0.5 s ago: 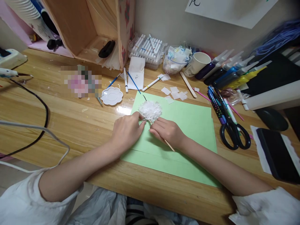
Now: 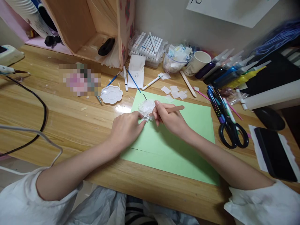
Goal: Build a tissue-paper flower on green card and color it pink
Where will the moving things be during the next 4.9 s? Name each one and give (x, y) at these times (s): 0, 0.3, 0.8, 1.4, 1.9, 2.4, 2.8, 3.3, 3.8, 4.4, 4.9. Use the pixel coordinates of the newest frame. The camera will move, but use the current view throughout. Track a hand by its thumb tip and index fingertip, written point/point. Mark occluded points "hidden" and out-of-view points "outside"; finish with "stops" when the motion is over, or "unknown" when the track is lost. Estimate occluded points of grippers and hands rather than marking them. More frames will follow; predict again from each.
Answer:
pointed wooden craft stick: (169, 111) (171, 130) (168, 132) (167, 130) (168, 126) (185, 127) (191, 128) (180, 112) (197, 128) (189, 139) (181, 137)
small white tissue square: (169, 98) (169, 98) (169, 98) (169, 98) (169, 98) (169, 98) (169, 98) (170, 103) (177, 125) (161, 130) hidden
left hand: (144, 120)/(141, 119) (142, 118)/(140, 120) (143, 117)/(140, 119) (143, 117)/(140, 119) (142, 117)/(140, 119) (140, 112)/(137, 116) (132, 101)/(132, 99) (141, 107)/(144, 101) (170, 128)/(169, 124) (158, 132)/(156, 133) (134, 111)/(138, 109)
right hand: (155, 103)/(157, 121) (157, 119)/(159, 132) (157, 125)/(157, 135) (156, 123)/(155, 132) (158, 118)/(157, 130) (178, 113)/(170, 129) (192, 114)/(181, 132) (174, 110)/(174, 112) (179, 127)/(187, 126) (185, 136)/(176, 146) (174, 138)/(169, 143)

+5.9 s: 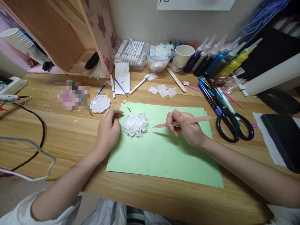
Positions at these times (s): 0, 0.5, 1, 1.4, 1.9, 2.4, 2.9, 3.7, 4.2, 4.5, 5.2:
pointed wooden craft stick: (182, 122) (186, 103) (175, 95) (176, 118) (161, 128) (161, 123) (158, 119) (160, 126) (157, 123) (152, 119) (163, 114)
green card with drawn stem: (164, 141) (159, 142) (157, 142) (157, 142) (157, 142) (157, 142) (157, 142) (157, 142) (157, 142) (157, 142) (164, 143)
white tissue-paper flower: (135, 124) (133, 119) (129, 119) (129, 119) (129, 119) (129, 119) (129, 119) (129, 119) (129, 119) (129, 119) (137, 120)
small white tissue square: hidden hidden (162, 95) (151, 126) (145, 142) (142, 136) (142, 130) (138, 127) hidden hidden hidden
left hand: (115, 119)/(123, 115) (122, 103)/(125, 100) (134, 106)/(138, 104) (146, 128)/(146, 131) (138, 142)/(138, 145) (136, 136)/(134, 140) (136, 132)/(134, 136) (134, 127)/(132, 131) (108, 112)/(114, 109) (108, 115)/(115, 112) (121, 118)/(120, 112)
right hand: (172, 110)/(172, 131) (172, 97)/(170, 105) (164, 97)/(167, 96) (163, 117)/(163, 121) (155, 122)/(150, 136) (154, 114)/(151, 131) (151, 110)/(148, 127) (153, 118)/(153, 134) (148, 118)/(150, 133) (140, 112)/(147, 129) (151, 106)/(158, 125)

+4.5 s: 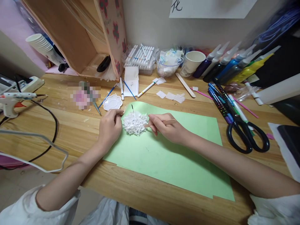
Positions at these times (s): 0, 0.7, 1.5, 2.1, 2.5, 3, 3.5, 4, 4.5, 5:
pointed wooden craft stick: (161, 123) (173, 119) (179, 97) (181, 124) (180, 137) (174, 147) (174, 145) (181, 137) (175, 145) (175, 138)
green card with drawn stem: (163, 146) (171, 147) (166, 146) (170, 146) stops
white tissue-paper flower: (135, 123) (145, 123) stops
small white tissue square: (171, 96) (171, 96) (170, 95) (160, 133) (146, 147) (147, 143) (153, 146) (155, 134) hidden hidden
left hand: (117, 116)/(124, 113) (129, 119)/(128, 114) (128, 120)/(127, 123) (152, 131)/(154, 124) (145, 143)/(144, 146) (144, 139)/(144, 142) (150, 142)/(151, 142) (152, 133)/(151, 132) (152, 131)/(150, 131) (133, 122)/(133, 127)
right hand: (149, 116)/(156, 133) (161, 110)/(166, 129) (175, 100)/(174, 100) (165, 129)/(169, 126) (176, 127)/(167, 142) (166, 145)/(162, 149) (166, 143)/(161, 146) (175, 132)/(166, 142) (167, 143)/(162, 146) (167, 132)/(166, 143)

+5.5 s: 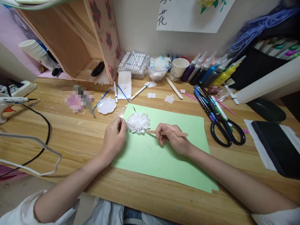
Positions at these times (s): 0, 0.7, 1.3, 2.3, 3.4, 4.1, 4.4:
pointed wooden craft stick: (167, 133) (184, 100) (159, 100) (152, 102) (149, 108) (156, 101) (158, 100)
small white tissue square: (151, 95) (151, 95) (146, 105) (143, 111) (145, 113) hidden hidden
left hand: (125, 121)/(125, 129) (134, 110)/(140, 110) (133, 109)/(136, 104) (138, 106)/(140, 107) (138, 111)/(143, 111) (135, 107)/(140, 107) (136, 107)/(140, 108)
right hand: (161, 125)/(159, 139) (170, 100)/(169, 104) (150, 101)/(151, 100) (154, 94)/(153, 112) (158, 95)/(159, 116) (156, 92)/(159, 109) (153, 94)/(159, 110)

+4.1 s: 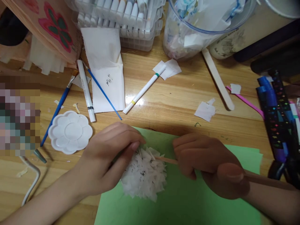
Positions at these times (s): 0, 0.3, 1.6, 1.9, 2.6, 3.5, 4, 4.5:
pointed wooden craft stick: (206, 171) (208, 156) outside (235, 126) hidden (163, 147) (168, 150) (169, 150)
small white tissue square: (205, 111) (205, 111) (205, 111) (202, 109) (135, 176) (125, 145) (127, 152) (127, 153)
left hand: (134, 145)/(146, 146) (136, 145)/(147, 146) (136, 145)/(144, 146) (99, 179)/(120, 174) unknown

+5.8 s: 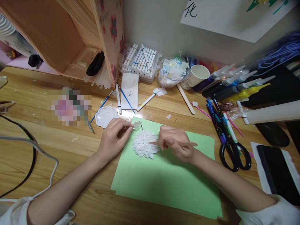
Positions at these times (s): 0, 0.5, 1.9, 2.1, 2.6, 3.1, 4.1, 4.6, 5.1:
pointed wooden craft stick: (173, 144) (174, 145) (177, 156) (180, 161) (186, 156) (185, 164) (192, 116) (197, 130) (187, 142)
green card with drawn stem: (166, 166) (166, 166) (166, 166) (166, 166) (166, 166) (179, 159) (173, 168) (176, 171) (170, 170)
white tissue-paper flower: (146, 144) (146, 144) (146, 144) (146, 144) (146, 144) (157, 135) (147, 151) (149, 153) (149, 153)
small white tissue square: (137, 126) (137, 126) (132, 123) (130, 123) (136, 130) (128, 126) (156, 104) hidden hidden
left hand: (131, 129)/(133, 129) (131, 129)/(133, 128) (128, 125)/(128, 127) (126, 125)/(126, 126) (130, 134)/(131, 134) (124, 130)/(126, 129) (152, 104)/(152, 105) (154, 97)/(156, 96) (132, 140)/(134, 132)
right hand: (166, 137)/(165, 153) (167, 139)/(167, 154) (169, 160)/(161, 160) (174, 162)/(164, 162) (179, 156)/(170, 159) (178, 164)/(176, 172) (181, 122)/(180, 117) (187, 133)/(185, 132) (176, 144)/(174, 146)

